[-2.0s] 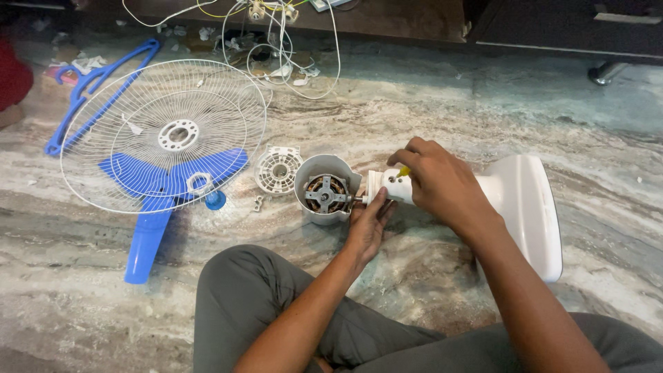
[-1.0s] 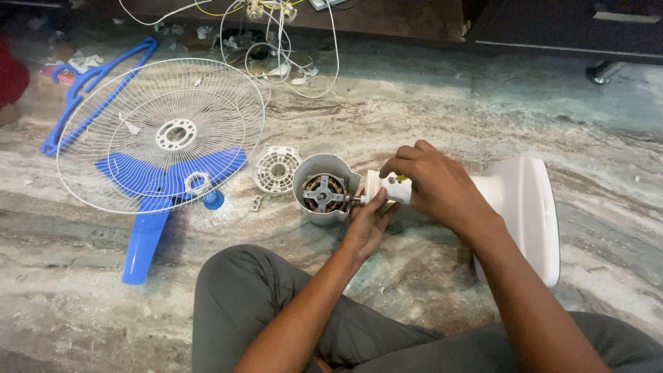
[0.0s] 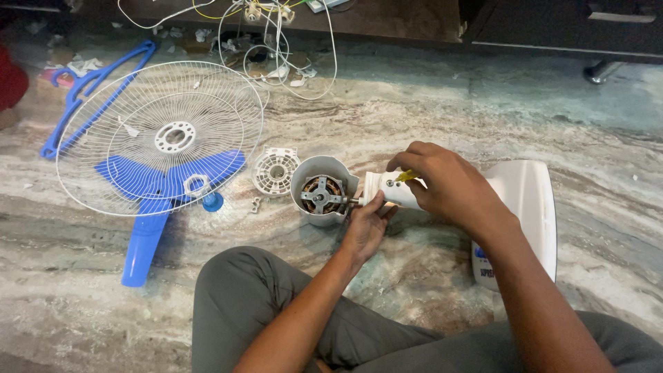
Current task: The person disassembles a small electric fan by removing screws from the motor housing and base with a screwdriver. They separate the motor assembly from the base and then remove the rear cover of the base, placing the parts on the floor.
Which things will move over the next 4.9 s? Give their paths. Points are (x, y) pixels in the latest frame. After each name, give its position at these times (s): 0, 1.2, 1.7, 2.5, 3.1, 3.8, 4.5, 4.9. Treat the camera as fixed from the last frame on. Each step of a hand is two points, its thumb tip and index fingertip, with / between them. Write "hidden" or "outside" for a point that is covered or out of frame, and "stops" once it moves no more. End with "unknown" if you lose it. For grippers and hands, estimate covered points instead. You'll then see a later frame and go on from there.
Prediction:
yellow-handled screwdriver: (406, 176) (406, 204) (433, 182) (433, 170) (418, 197) (421, 199) (391, 231) (389, 228)
white fan base with stand: (508, 207) (498, 207) (503, 216) (499, 167) (492, 188) (496, 189) (498, 193) (498, 193)
white plastic neck bracket: (371, 188) (367, 189) (366, 192) (373, 183) (374, 195) (375, 196) (382, 201) (382, 201)
metal bolt: hidden hidden hidden hidden hidden hidden (374, 232) (354, 236)
left hand: (379, 193)/(386, 185) (378, 194)/(383, 187) (379, 192)/(380, 178) (376, 188)/(376, 168) (393, 208)/(386, 177) (380, 219)/(381, 206) (363, 215)/(375, 217) (368, 216)/(363, 215)
right hand: (411, 185)/(397, 172) (419, 217)/(406, 199) (412, 207)/(435, 168) (427, 192)/(436, 160) (417, 218)/(425, 181) (414, 216)/(422, 190) (381, 243)/(380, 223) (379, 242)/(385, 229)

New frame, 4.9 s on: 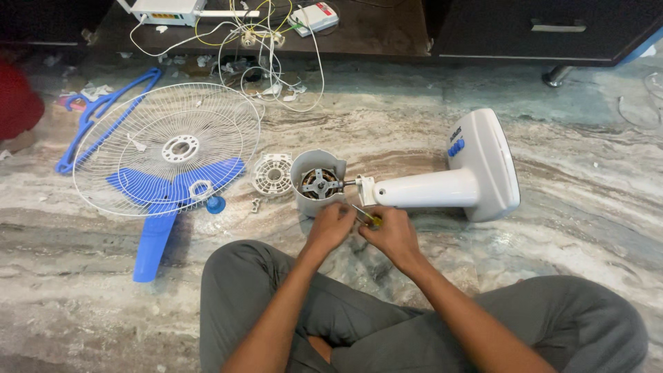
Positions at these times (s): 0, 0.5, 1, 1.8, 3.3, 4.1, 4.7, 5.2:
yellow-handled screwdriver: (371, 218) (331, 232) (284, 216) (297, 237) (433, 159) (414, 190) (387, 193) (394, 192)
white fan base with stand: (466, 180) (466, 180) (466, 180) (466, 180) (482, 181) (486, 176) (498, 180) (498, 180)
metal bolt: (341, 229) (314, 234) (269, 213) (271, 205) stops
left hand: (353, 209)/(348, 210) (278, 202)/(277, 212) (253, 158)/(258, 161) (263, 158)/(265, 163) (325, 215)/(294, 156) (328, 213)/(299, 152) (335, 207)/(302, 151) (328, 191)/(316, 164)
right hand: (363, 230)/(368, 219) (321, 241)/(325, 234) (273, 219)/(279, 216) (289, 237)/(286, 228) (418, 176)/(428, 147) (429, 190)/(423, 170) (368, 205)/(372, 173) (371, 204)/(372, 198)

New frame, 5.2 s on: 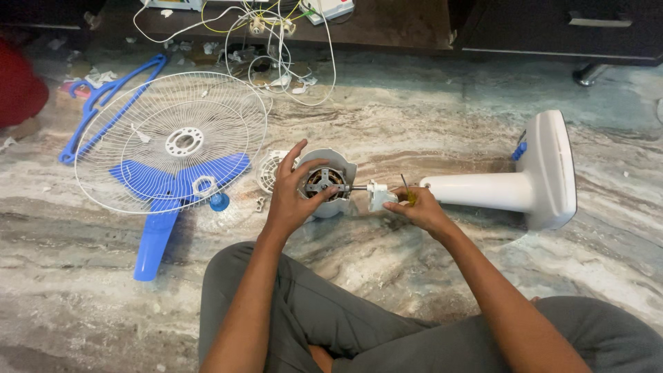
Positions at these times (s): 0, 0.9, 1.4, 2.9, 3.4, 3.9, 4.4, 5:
yellow-handled screwdriver: (409, 194) (418, 187) (393, 201) (408, 201) (406, 197) (471, 184) (445, 187) (455, 176)
white fan base with stand: (523, 185) (523, 185) (523, 185) (523, 185) (523, 185) (531, 186) (509, 190) (472, 182)
fan motor in grey housing: (325, 183) (325, 181) (320, 180) (327, 177) (317, 132) (305, 123) stops
white plastic neck bracket: (380, 197) (381, 187) (376, 204) (376, 196) (372, 189) (372, 189) (349, 176) (324, 162)
left hand: (338, 193)/(327, 164) (359, 200)/(348, 168) (386, 220)/(379, 188) (344, 204)/(319, 148) (335, 149)/(309, 109) (327, 140)/(287, 95) (381, 230)/(401, 197) (352, 197)/(339, 164)
right hand: (384, 206)/(385, 199) (388, 199)/(385, 192) (375, 217)/(368, 203) (385, 205)/(391, 201) (387, 199)/(394, 208) (466, 214)/(472, 174) (451, 203)/(447, 172) (440, 161)/(441, 156)

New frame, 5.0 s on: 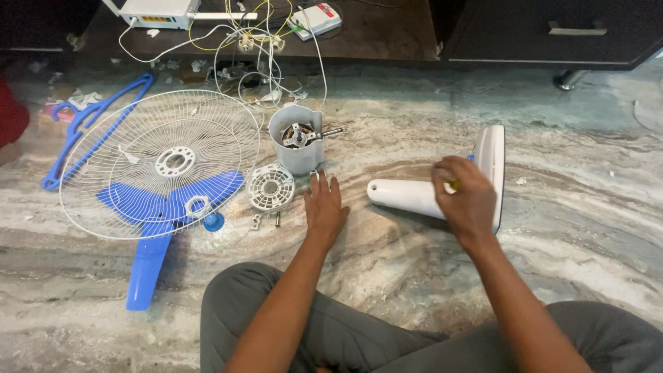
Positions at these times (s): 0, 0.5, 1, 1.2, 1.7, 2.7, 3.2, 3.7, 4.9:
yellow-handled screwdriver: (451, 185) (512, 176) (520, 173) (505, 179) (490, 196) (463, 197) (416, 192) (410, 181) (383, 184)
white fan base with stand: (466, 190) (467, 194) (468, 196) (451, 197) (424, 189) (417, 180) (361, 184) (339, 185) (338, 186)
white plastic neck bracket: (318, 176) (328, 189) (328, 189) (328, 189) (328, 189) (328, 189) hidden hidden hidden
left hand: (347, 209)/(333, 176) (370, 216)/(363, 189) (376, 222)/(369, 201) (386, 224)/(378, 198) (398, 223)/(380, 191) (383, 227)/(381, 194) (347, 180)/(328, 148) (370, 166)/(367, 141) (372, 165)/(371, 140)
right hand: (435, 171)/(435, 166) (491, 168)/(515, 173) (489, 176)/(510, 170) (474, 178)/(493, 171) (475, 190)/(465, 189) (460, 182)/(454, 184) (405, 178)/(411, 171) (396, 176)/(409, 171) (381, 191)/(377, 183)

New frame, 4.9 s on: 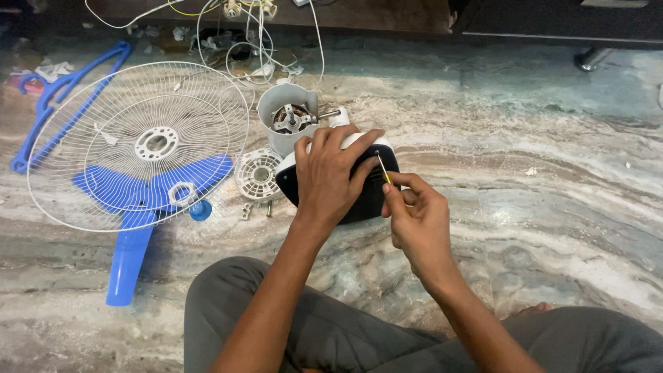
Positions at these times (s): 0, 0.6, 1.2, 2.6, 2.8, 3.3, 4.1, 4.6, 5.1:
yellow-handled screwdriver: (388, 180) (401, 182) (409, 187) (409, 184) (392, 170) (395, 173) (405, 182) (395, 170) (402, 176)
right hand: (387, 189)/(382, 179) (396, 185)/(396, 165) (401, 187)/(402, 158) (402, 183)/(399, 173) (396, 197)/(389, 175) (397, 179)/(402, 174) (396, 180)/(407, 164) (398, 186)/(390, 170) (401, 176)/(402, 163)

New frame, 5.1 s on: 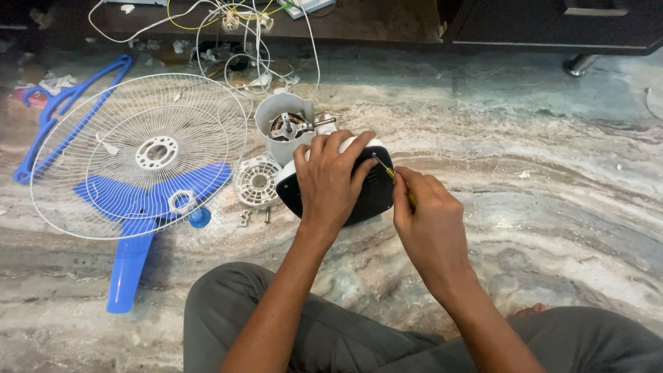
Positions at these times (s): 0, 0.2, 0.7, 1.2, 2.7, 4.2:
yellow-handled screwdriver: (398, 180) (389, 173) (395, 184) (391, 180) (385, 172) (416, 182)
white fan base with stand: (336, 181) (335, 183) (335, 183) (335, 183) (335, 182) (348, 185)
left hand: (373, 161)/(368, 133) (374, 162)/(368, 132) (372, 163)/(368, 134) (370, 161)/(366, 134) (371, 162)/(366, 134) (387, 174)/(380, 145)
right hand: (396, 180)/(398, 167) (391, 186)/(392, 170) (388, 188)/(396, 165) (394, 198)/(382, 183) (391, 189)/(388, 177) (397, 168)/(403, 161)

